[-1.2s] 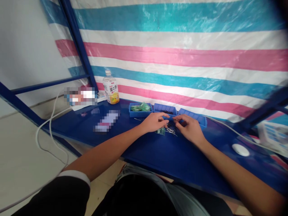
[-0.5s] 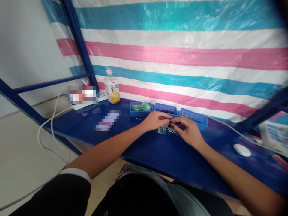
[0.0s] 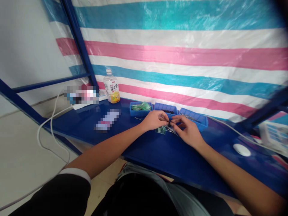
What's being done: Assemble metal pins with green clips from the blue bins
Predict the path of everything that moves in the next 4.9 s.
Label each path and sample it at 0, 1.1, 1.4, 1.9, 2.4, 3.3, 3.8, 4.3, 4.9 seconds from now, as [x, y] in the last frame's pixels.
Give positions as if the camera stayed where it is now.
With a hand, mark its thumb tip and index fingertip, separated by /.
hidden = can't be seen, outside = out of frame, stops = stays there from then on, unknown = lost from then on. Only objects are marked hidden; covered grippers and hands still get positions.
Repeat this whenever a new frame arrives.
small green plastic bag: [161, 130] [161, 130] [161, 130] [161, 130] [161, 130] [161, 130] [161, 130] [160, 126] [171, 117]
left hand: [167, 124]/[168, 121] [169, 123]/[170, 115] [172, 123]/[172, 115] [173, 124]/[172, 119] [173, 124]/[173, 121] [169, 124]/[169, 119] [161, 116]/[167, 112] [166, 117]/[168, 113] [170, 121]/[169, 114]
right hand: [172, 124]/[171, 120] [174, 123]/[172, 122] [172, 123]/[171, 123] [171, 124]/[170, 126] [171, 124]/[171, 128] [176, 114]/[173, 118] [167, 129]/[165, 124] [165, 132]/[161, 133] [176, 118]/[175, 117]

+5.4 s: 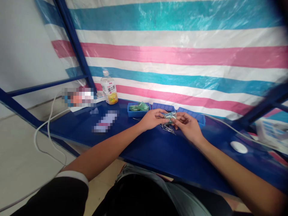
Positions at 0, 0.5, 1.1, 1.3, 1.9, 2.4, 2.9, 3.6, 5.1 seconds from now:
small green plastic bag: [170, 118] [172, 117] [169, 116] [170, 116] [165, 115] hidden hidden hidden hidden
left hand: [169, 122]/[167, 114] [171, 122]/[170, 119] [169, 119]/[169, 120] [168, 120]/[168, 118] [165, 116]/[167, 113] [139, 106]/[140, 105] [143, 106]/[140, 105] [153, 113]/[146, 109] [146, 124]/[149, 126]
right hand: [173, 120]/[174, 116] [171, 121]/[175, 117] [172, 120]/[174, 114] [172, 120]/[175, 113] [170, 124]/[169, 119] [169, 124]/[167, 122] stops

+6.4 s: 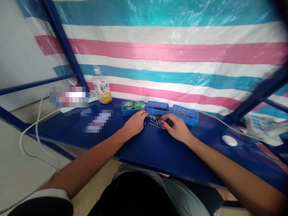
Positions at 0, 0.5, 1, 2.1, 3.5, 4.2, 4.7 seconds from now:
left hand: [142, 121]/[150, 114] [142, 120]/[148, 115] [145, 124]/[151, 116] [144, 110]/[146, 104] [148, 111]/[150, 110] [142, 117]/[145, 116] [151, 120]/[153, 119]
right hand: [163, 122]/[161, 120] [162, 122]/[160, 121] [162, 124]/[160, 119] [172, 125]/[167, 116] [168, 124]/[162, 120] [171, 124]/[164, 121] [167, 121]/[164, 116]

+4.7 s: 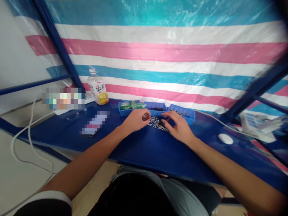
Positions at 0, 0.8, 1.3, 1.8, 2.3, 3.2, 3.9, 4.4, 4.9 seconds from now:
left hand: [148, 120]/[150, 119] [162, 118]/[162, 109] [158, 116]/[162, 110] [160, 117]/[162, 113] [158, 117]/[159, 116] [156, 114]/[157, 108] [157, 114]/[158, 108] [157, 114]/[158, 108] [158, 116]/[162, 113]
right hand: [164, 121]/[161, 116] [165, 122]/[166, 115] [162, 113]/[164, 113] [160, 122]/[160, 120] [163, 120]/[160, 113] [174, 113]/[176, 117] [157, 124]/[154, 123] [160, 121]/[158, 122] [163, 115]/[163, 114]

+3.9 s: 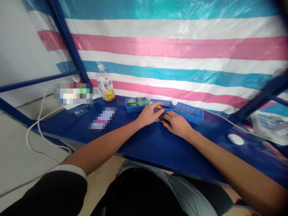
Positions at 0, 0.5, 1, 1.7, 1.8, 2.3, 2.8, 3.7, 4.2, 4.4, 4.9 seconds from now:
left hand: [164, 111]/[165, 105] [164, 111]/[165, 106] [165, 113]/[169, 110] [163, 112]/[160, 110] [164, 114]/[161, 111] [165, 112]/[165, 108] [165, 115]/[166, 112] [166, 117]/[163, 111] [164, 122]/[166, 118] [162, 121]/[165, 119] [160, 117]/[165, 115]
right hand: [163, 121]/[160, 120] [166, 119]/[164, 119] [170, 113]/[170, 112] [169, 114]/[167, 111] [170, 114]/[166, 111] [170, 116]/[167, 108] [166, 117]/[166, 115] [166, 119]/[165, 123] [171, 111]/[168, 114] [177, 105]/[173, 110] [174, 108]/[172, 114]

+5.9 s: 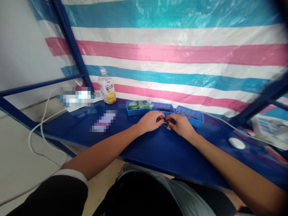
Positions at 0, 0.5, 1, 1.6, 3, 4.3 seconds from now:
left hand: [162, 120]/[165, 119] [162, 120]/[165, 119] [163, 120]/[166, 116] [164, 116]/[168, 115] [164, 119]/[161, 115] [167, 120]/[167, 110]
right hand: [169, 122]/[165, 121] [169, 121]/[166, 119] [171, 117]/[169, 114] [168, 121]/[167, 116] [167, 120]/[165, 119] [167, 120]/[166, 122]

